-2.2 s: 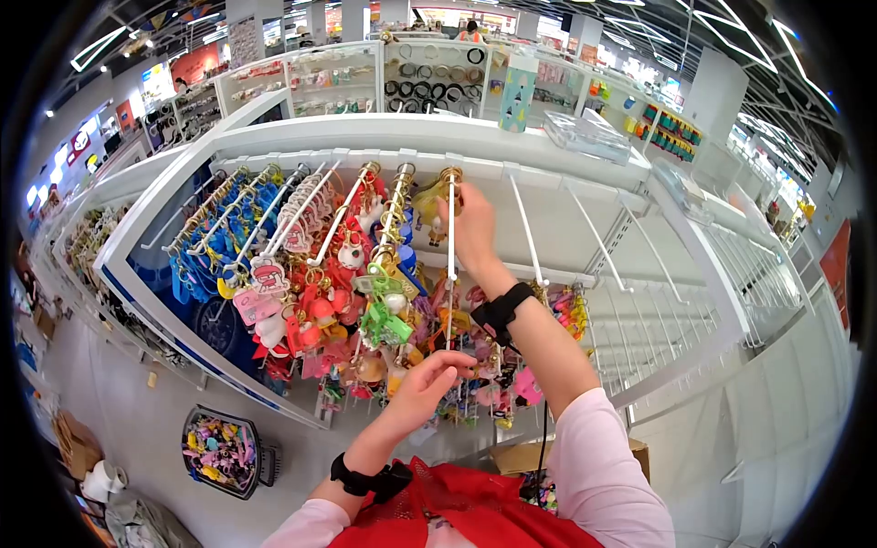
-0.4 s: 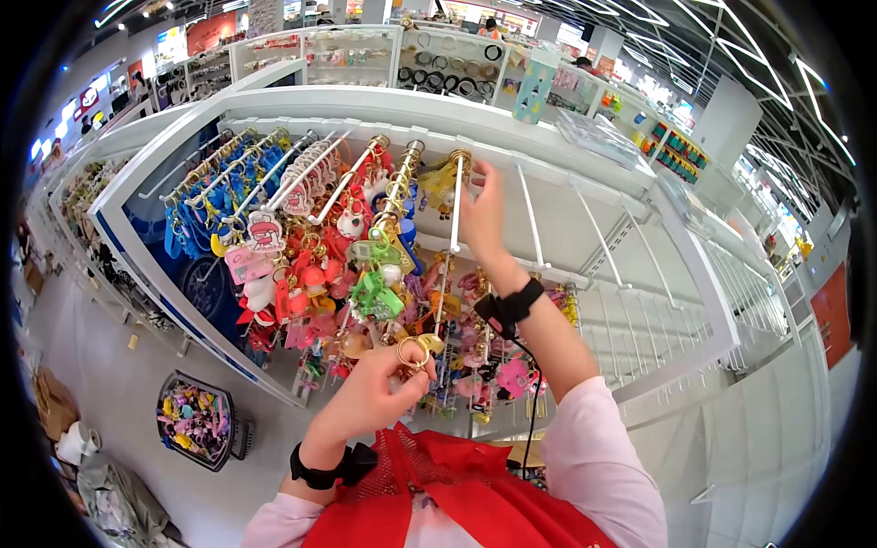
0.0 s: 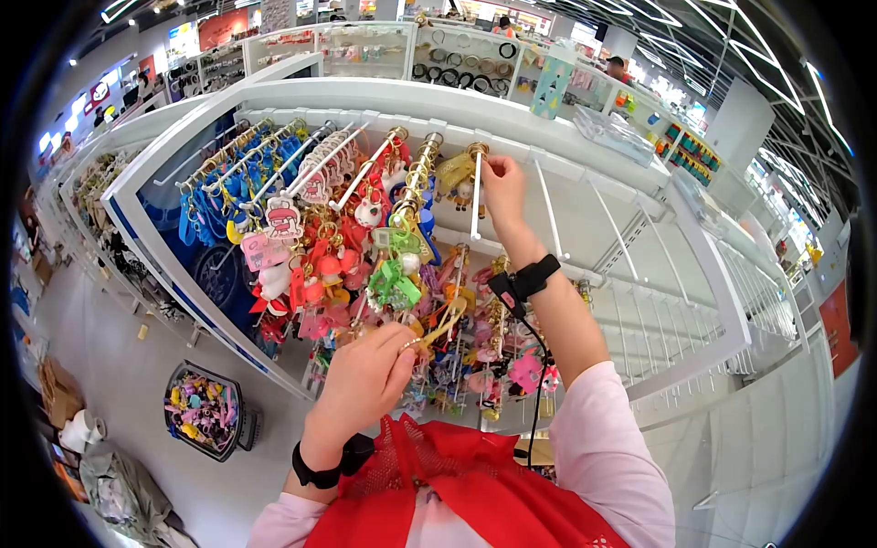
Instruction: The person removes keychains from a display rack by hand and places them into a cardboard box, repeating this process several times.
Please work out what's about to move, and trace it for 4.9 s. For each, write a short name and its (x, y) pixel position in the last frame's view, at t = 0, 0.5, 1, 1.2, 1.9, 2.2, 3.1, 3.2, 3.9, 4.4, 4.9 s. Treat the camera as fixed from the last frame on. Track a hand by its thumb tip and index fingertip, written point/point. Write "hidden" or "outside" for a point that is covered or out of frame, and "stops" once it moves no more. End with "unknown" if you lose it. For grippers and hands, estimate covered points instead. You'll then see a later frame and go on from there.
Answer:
yellow strap keychain with white pearl: (438, 329) (403, 326) (399, 350) (408, 341) (417, 387) (418, 382) (393, 372) (393, 373) (385, 368) (351, 370) (344, 387)
yellow strap keychain with white pearl: (463, 175) (460, 238) (466, 271) (470, 310) (436, 351) (428, 368) (407, 355) (409, 356) (397, 348) (362, 355) (367, 387)
yellow strap keychain with white pearl: hidden hidden hidden hidden (467, 186) (467, 186) (464, 183) (467, 188) (464, 244) (443, 320) (446, 403)
left hand: (411, 352)/(412, 350) (386, 317)/(401, 306) (366, 301)/(394, 283) (371, 303)/(401, 289) (437, 345)/(442, 339) (427, 341)/(442, 360) (373, 333)/(398, 356) (370, 328)/(399, 353) (372, 325)/(404, 338) (339, 323)/(372, 339) (332, 342)/(367, 364)
right hand: (481, 162)/(486, 164) (477, 217)/(479, 211) (479, 251)/(484, 245) (482, 266)/(486, 258) (437, 328)/(439, 329) (445, 291)/(444, 275) (476, 173)/(476, 173) (478, 178)/(478, 178) (477, 210)/(476, 214) (488, 253)/(484, 253) (468, 348)/(439, 360)

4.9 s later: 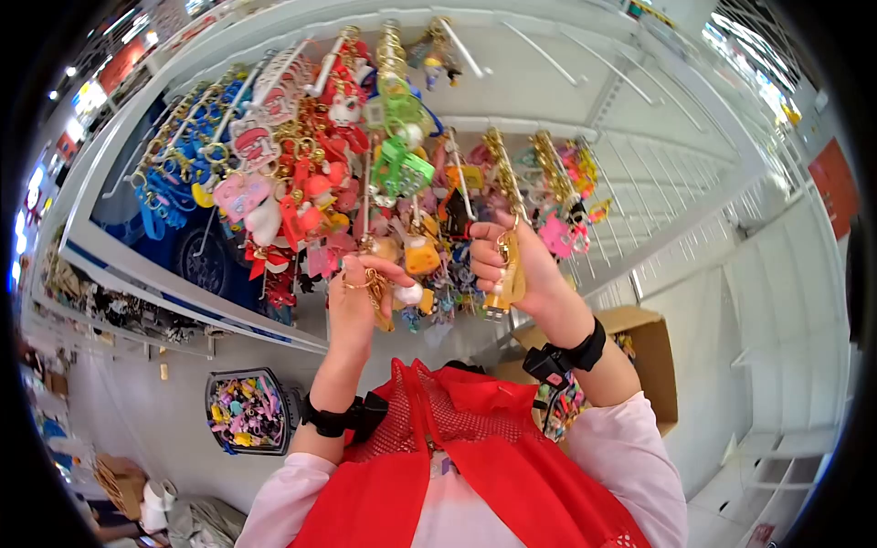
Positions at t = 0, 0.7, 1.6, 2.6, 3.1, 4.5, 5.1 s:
yellow strap keychain with white pearl: (407, 293) hidden (646, 475) (574, 438) hidden hidden hidden
yellow strap keychain with white pearl: (506, 274) (581, 418) (649, 497) (595, 419) hidden hidden hidden
left hand: (352, 254)/(399, 267) (602, 390)/(589, 404) (638, 475)/(637, 474) (576, 420)/(575, 422) (581, 420)/(574, 418) (390, 543)/(393, 536) (466, 268)/(474, 245)
right hand: (502, 212)/(476, 234) (563, 414)/(561, 404) (655, 483)/(648, 479) (592, 420)/(592, 421) (595, 412)/(591, 408) (620, 440)/(617, 445) (515, 135)/(509, 115)

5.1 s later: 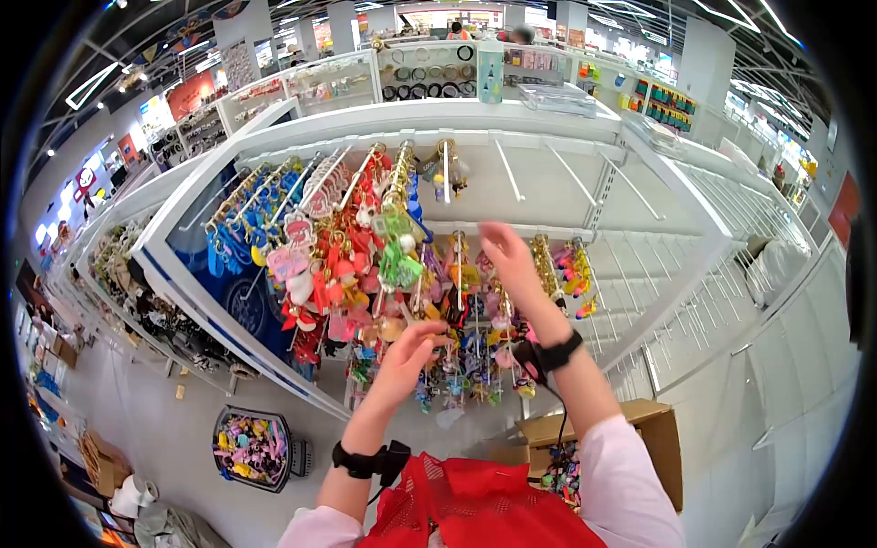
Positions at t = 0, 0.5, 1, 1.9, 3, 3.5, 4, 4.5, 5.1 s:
gray strap keychain with yellow ball: (438, 174) (431, 168) (430, 195) (449, 234) (418, 315) (429, 298) (440, 309) (441, 321) (410, 329)
gray strap keychain with round charm: hidden hidden (444, 195) (429, 193) (436, 204) (445, 226) (454, 296) (452, 318) (427, 325)
left hand: (430, 341)/(441, 326) (442, 263)/(438, 233) (448, 245)/(447, 220) (440, 237)/(443, 218) (407, 276)/(422, 285) (402, 259)/(438, 253) (417, 271)/(453, 270) (428, 284)/(453, 285) (393, 295)/(412, 295)
right hand: (484, 243)/(484, 227) (441, 158)/(455, 148) (449, 192)/(457, 176) (454, 221)/(466, 202) (446, 196)/(451, 194) (460, 208)/(461, 205) (462, 283)/(460, 282) (451, 295)/(455, 293) (458, 193)/(471, 179)

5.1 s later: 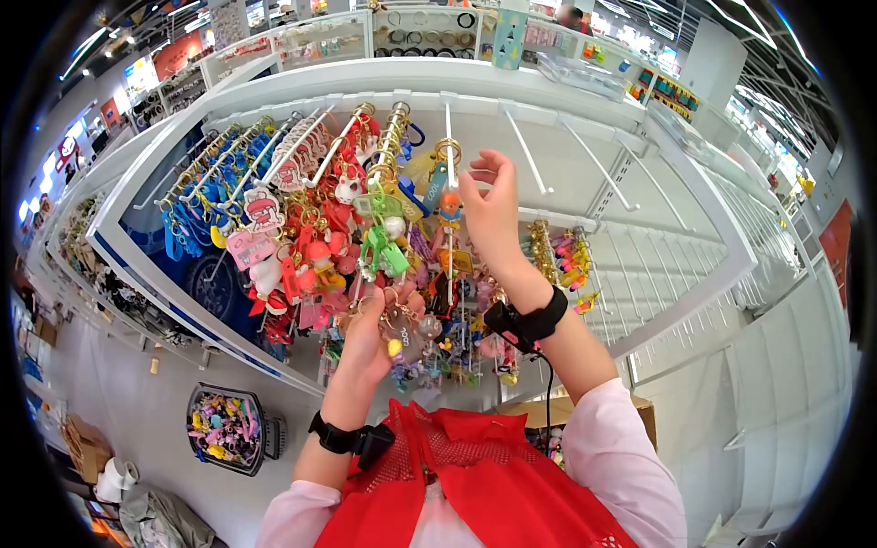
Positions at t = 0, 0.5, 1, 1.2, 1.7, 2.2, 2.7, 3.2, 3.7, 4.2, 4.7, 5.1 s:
gray strap keychain with yellow ball: (395, 337) (389, 333) (415, 330) (419, 337) (426, 345) (442, 361) (449, 490) outside (536, 529) (514, 494) hidden hidden
gray strap keychain with round charm: (414, 327) (405, 322) (433, 324) (435, 328) (441, 336) (460, 357) (453, 484) outside (540, 528) (517, 494) hidden hidden
blue strap keychain with orange ball: (444, 193) (438, 199) (453, 285) (459, 314) (456, 327) (466, 359) (457, 481) outside (538, 526) (515, 492) hidden hidden
left hand: (375, 289)/(397, 290) (365, 285)/(385, 296) (396, 278)/(425, 269) (402, 284)/(432, 277) (415, 296)/(440, 290) (456, 313)/(466, 322) (488, 466)/(484, 464) (539, 515)/(540, 520) (551, 482)/(547, 488) (513, 468)/(516, 457) (514, 468)/(518, 461) (530, 463)/(535, 457)
right hand: (463, 172)/(479, 156) (457, 181)/(459, 177) (461, 250)/(464, 242) (451, 276)/(455, 275) (451, 292)/(456, 294) (481, 311)/(495, 285) (439, 472)/(449, 443) outside (550, 527)/(545, 526) (519, 492)/(516, 496) (519, 493)/(516, 501) (557, 514)/(554, 512)

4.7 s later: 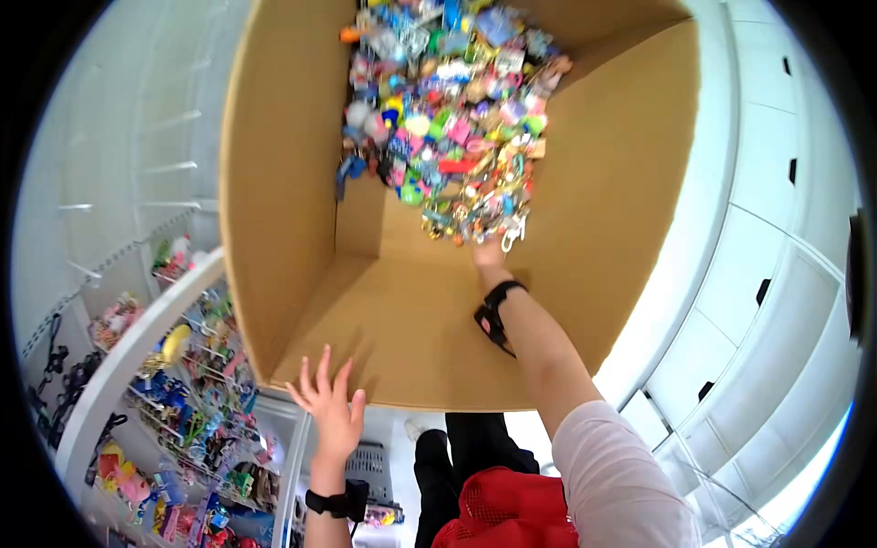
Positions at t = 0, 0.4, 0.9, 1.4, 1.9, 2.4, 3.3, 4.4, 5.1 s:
left hand: (355, 391)/(345, 363) (313, 498)/(297, 472) outside unknown
right hand: (466, 234)/(484, 233) (551, 283)/(541, 284) outside unknown

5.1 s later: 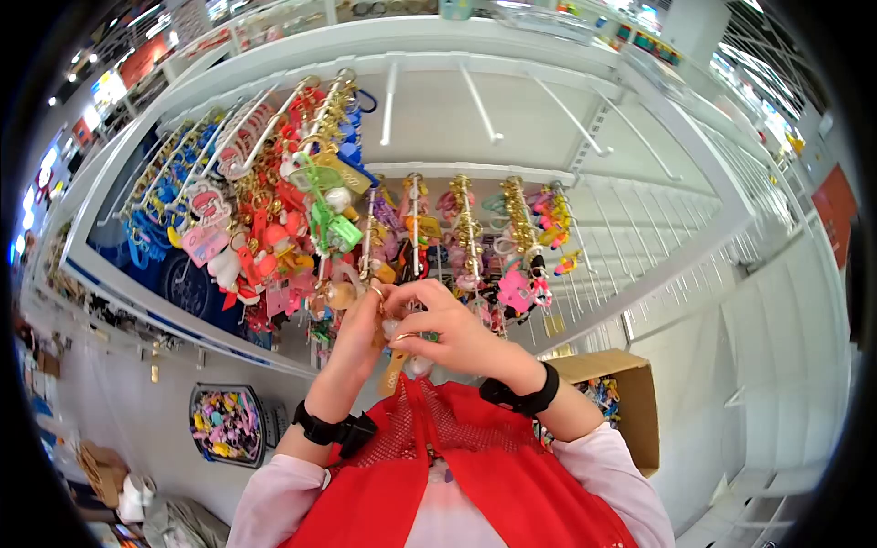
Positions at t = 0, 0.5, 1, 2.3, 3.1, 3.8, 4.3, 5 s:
yellow strap keychain with white pearl: (384, 326) (375, 406) (416, 461) (542, 465) hidden hidden hidden hidden
yellow strap keychain with white pearl: (407, 362) (386, 422) (422, 473) (550, 464) hidden hidden hidden hidden
green toy keychain: (332, 221) (332, 221) (332, 221) (332, 221) (332, 221) (332, 220) (352, 249) (313, 282)
left hand: (369, 285)/(394, 291) (387, 367)/(404, 378) (417, 474)/(424, 459) (453, 462)/(451, 458) (408, 437)/(410, 426) (305, 264)/(295, 230) (342, 274)/(331, 245) (329, 232)/(318, 193)
right hand: (402, 344)/(401, 335) (387, 393)/(387, 382) (419, 469)/(425, 457) (539, 463)/(538, 462) (562, 447)/(565, 442) (339, 240)/(341, 209) (350, 273)/(349, 238) (350, 280)/(335, 244)

